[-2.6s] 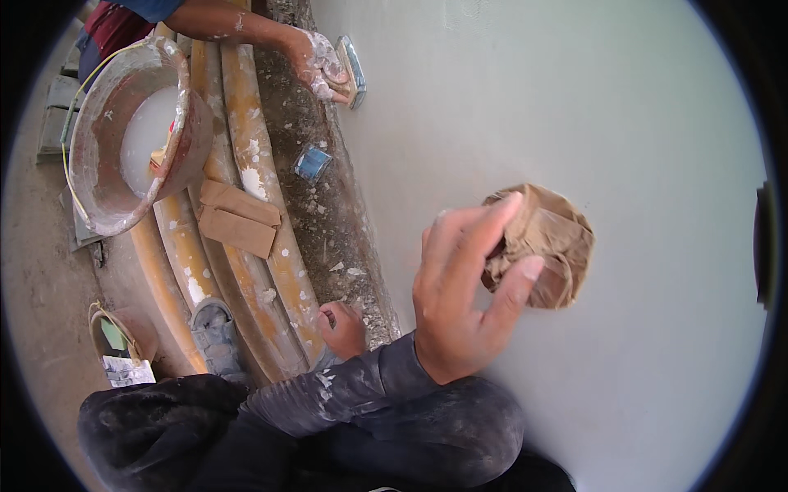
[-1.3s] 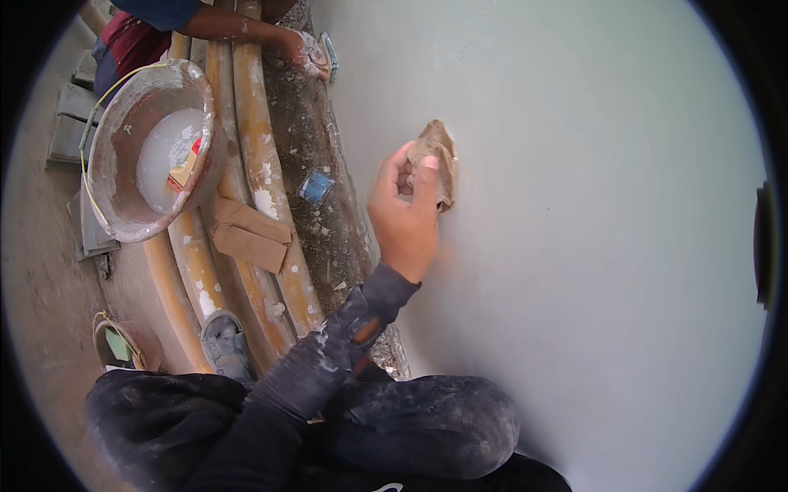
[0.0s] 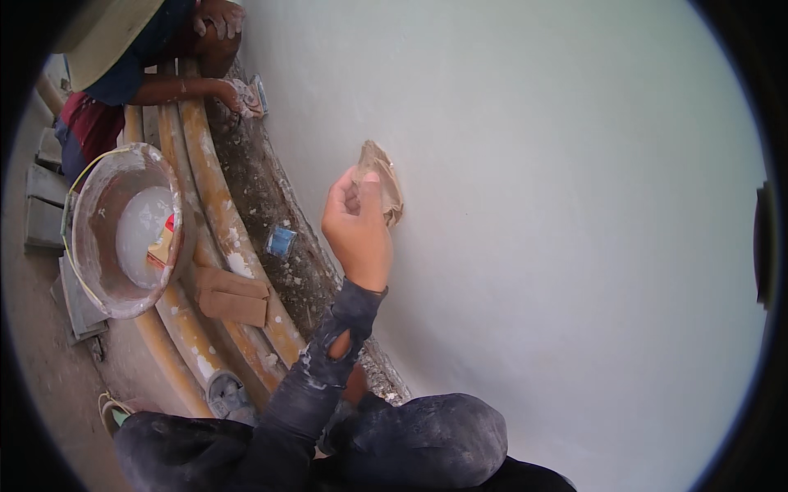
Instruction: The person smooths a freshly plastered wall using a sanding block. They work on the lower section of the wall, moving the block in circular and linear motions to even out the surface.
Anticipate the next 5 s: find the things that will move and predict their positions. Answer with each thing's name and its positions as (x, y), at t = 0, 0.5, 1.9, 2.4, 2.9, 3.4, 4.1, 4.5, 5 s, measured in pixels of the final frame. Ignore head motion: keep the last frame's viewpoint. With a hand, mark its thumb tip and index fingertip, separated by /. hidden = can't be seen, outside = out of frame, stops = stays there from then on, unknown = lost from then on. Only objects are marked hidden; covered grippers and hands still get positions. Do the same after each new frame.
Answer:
crumpled brown paper sanding pad: (379, 183) (524, 238) (353, 178) (352, 213) (349, 220) (366, 231) (347, 225) (354, 216) (314, 233)
left hand: (391, 176)/(375, 166) (489, 220)/(463, 183) (370, 179)/(355, 168) (361, 205)/(352, 199) (353, 217)/(344, 212) (368, 229)/(359, 224) (341, 227)/(337, 226) (344, 217)/(342, 219) (319, 233)/(321, 240)

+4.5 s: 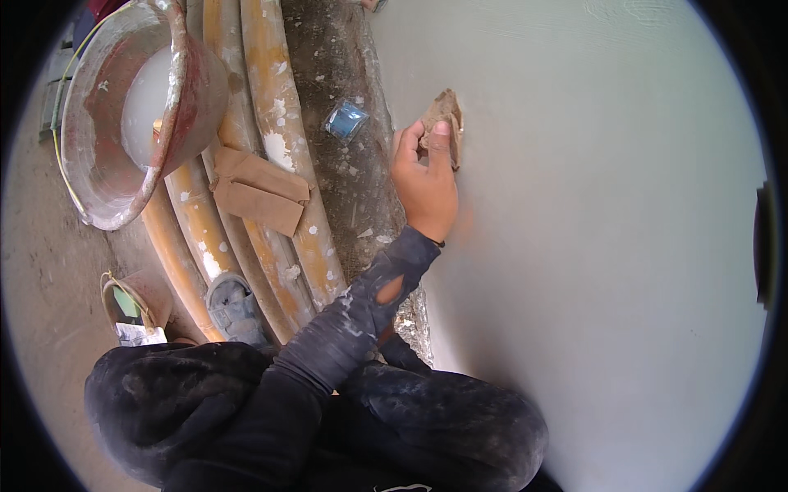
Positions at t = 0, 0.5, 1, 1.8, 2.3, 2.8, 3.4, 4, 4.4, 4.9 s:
crumpled brown paper sanding pad: (445, 127) (379, 127) (386, 160) (551, 228) (563, 247) (420, 121) (535, 244) (454, 147) (432, 172) (482, 127)
left hand: (431, 125)/(425, 125) (387, 129)/(387, 137) (393, 153)/(393, 162) (532, 227)/(507, 211) (536, 236)/(509, 220) (408, 122)/(405, 131) (517, 240)/(495, 221) (454, 160)/(435, 157) (423, 161)/(423, 173) (493, 116)/(465, 134)
right hand: (363, 293)/(369, 287) (358, 292)/(356, 287) (350, 288)/(351, 286) (353, 286)/(354, 286) (354, 285)/(355, 285) (357, 288)/(359, 285) (353, 285)/(354, 282) (355, 282)/(359, 277) (352, 284)/(355, 279) (351, 278)/(353, 273)

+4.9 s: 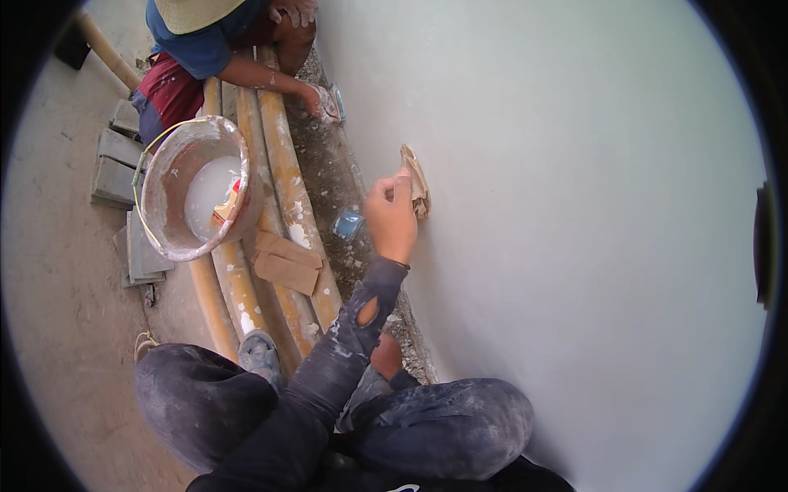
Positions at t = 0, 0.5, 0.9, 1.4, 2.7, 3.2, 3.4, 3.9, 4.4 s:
crumpled brown paper sanding pad: (415, 182) (464, 167) (492, 179) (519, 269) (340, 188) (349, 319) (351, 322) (351, 311) (365, 315)
left hand: (416, 173)/(410, 189) (462, 159)/(452, 177) (487, 183)/(470, 192) (512, 267)/(498, 258) (339, 159)/(366, 175) (358, 311)/(347, 297) (365, 309)/(354, 296) (355, 296)/(344, 292) (380, 305)/(371, 303)
right hand: (369, 340)/(370, 338) (377, 339)/(378, 338) (375, 336)/(378, 333) (375, 322)/(378, 321) (375, 326)/(376, 327) (370, 305)/(357, 298) (371, 310)/(361, 306) (375, 309)/(372, 311) (382, 325)/(379, 325)

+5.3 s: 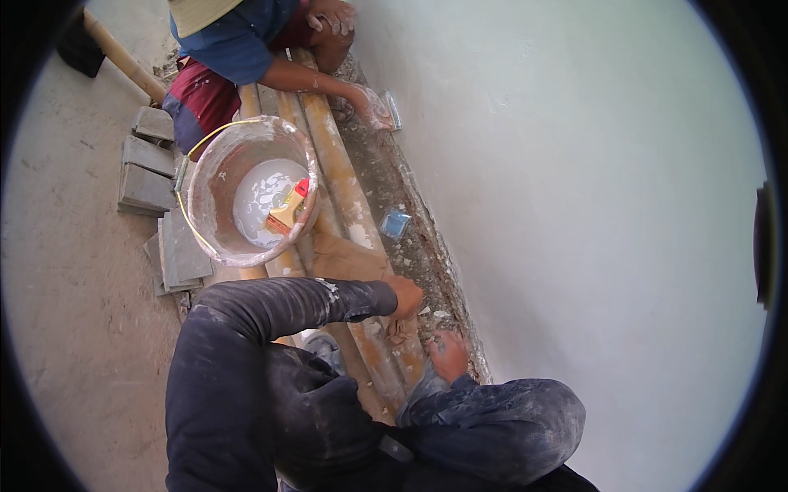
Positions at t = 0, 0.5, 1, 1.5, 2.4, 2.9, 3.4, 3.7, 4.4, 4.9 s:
crumpled brown paper sanding pad: (399, 327) (399, 328) (401, 326) (400, 325) (397, 324) (398, 325) (413, 291) (431, 302) (454, 332) (444, 329)
left hand: (407, 312)/(405, 307) (407, 319)/(405, 312) (407, 319)/(408, 312) (405, 318)/(406, 312) (403, 320)/(402, 311) (403, 316)/(403, 312) (412, 283)/(419, 283) (430, 288)/(435, 287) (459, 302)/(452, 291) (445, 314)/(439, 306)
right hand: (431, 342)/(436, 335) (431, 342)/(434, 336) (433, 340)/(434, 336) (434, 340)/(434, 335) (434, 339)/(434, 336) (433, 339)/(434, 337) (430, 340)/(434, 334) (428, 326)/(433, 315) (439, 338)/(442, 336) (430, 342)/(433, 335)

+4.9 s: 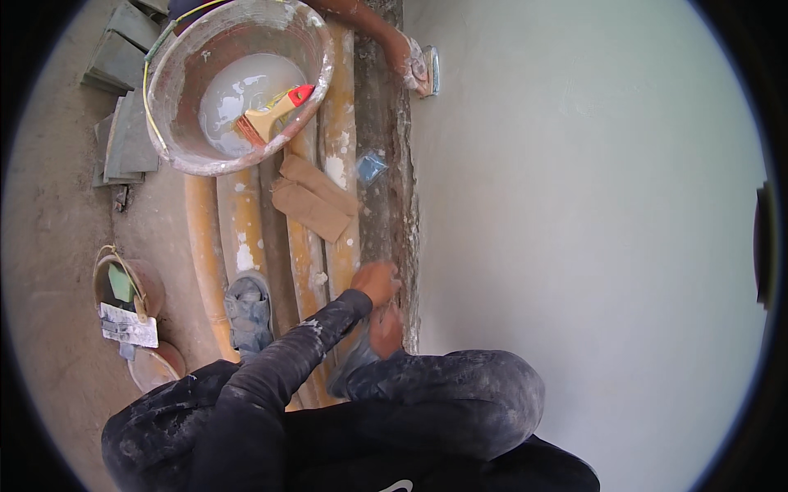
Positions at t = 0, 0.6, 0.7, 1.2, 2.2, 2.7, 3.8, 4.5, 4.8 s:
left hand: (398, 283)/(392, 272) (417, 237)/(409, 230) (410, 255)/(403, 250) (399, 284)/(389, 280) (396, 280)/(386, 279) (395, 279)/(385, 277) (397, 280)/(386, 277) (396, 277)/(387, 274) (403, 264)/(396, 259)

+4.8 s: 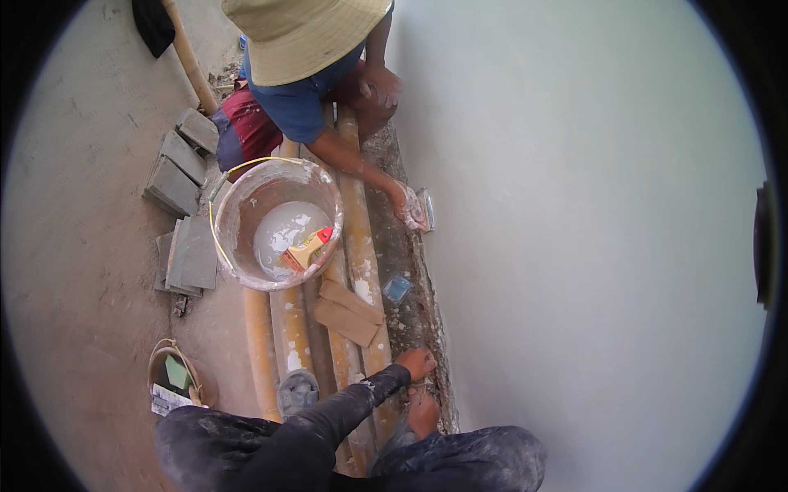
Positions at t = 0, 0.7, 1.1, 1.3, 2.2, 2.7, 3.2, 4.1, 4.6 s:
crumpled brown paper sanding pad: hidden (397, 326) (400, 326) (401, 326) (410, 330) (426, 370) (374, 408) (177, 171) (181, 130)
flat folded brown paper sheet: (348, 314) (348, 314) (348, 314) (348, 314) (363, 335) (276, 372) (125, 427) (73, 243) (98, 165)
left hand: (434, 364)/(429, 362) (387, 267)/(385, 258) (278, 279)/(277, 275) (324, 318)/(322, 310) (350, 320)/(348, 320) (269, 364)/(271, 353) (111, 422)/(122, 431) (53, 233)/(61, 244) (82, 157)/(84, 170)
right hand: (412, 391)/(415, 393) (393, 328)/(383, 336) (397, 327)/(385, 338) (398, 329)/(387, 339) (405, 335)/(404, 341) (420, 369)/(429, 363) (366, 407)/(375, 402) (172, 173)/(186, 183) (183, 124)/(190, 137)

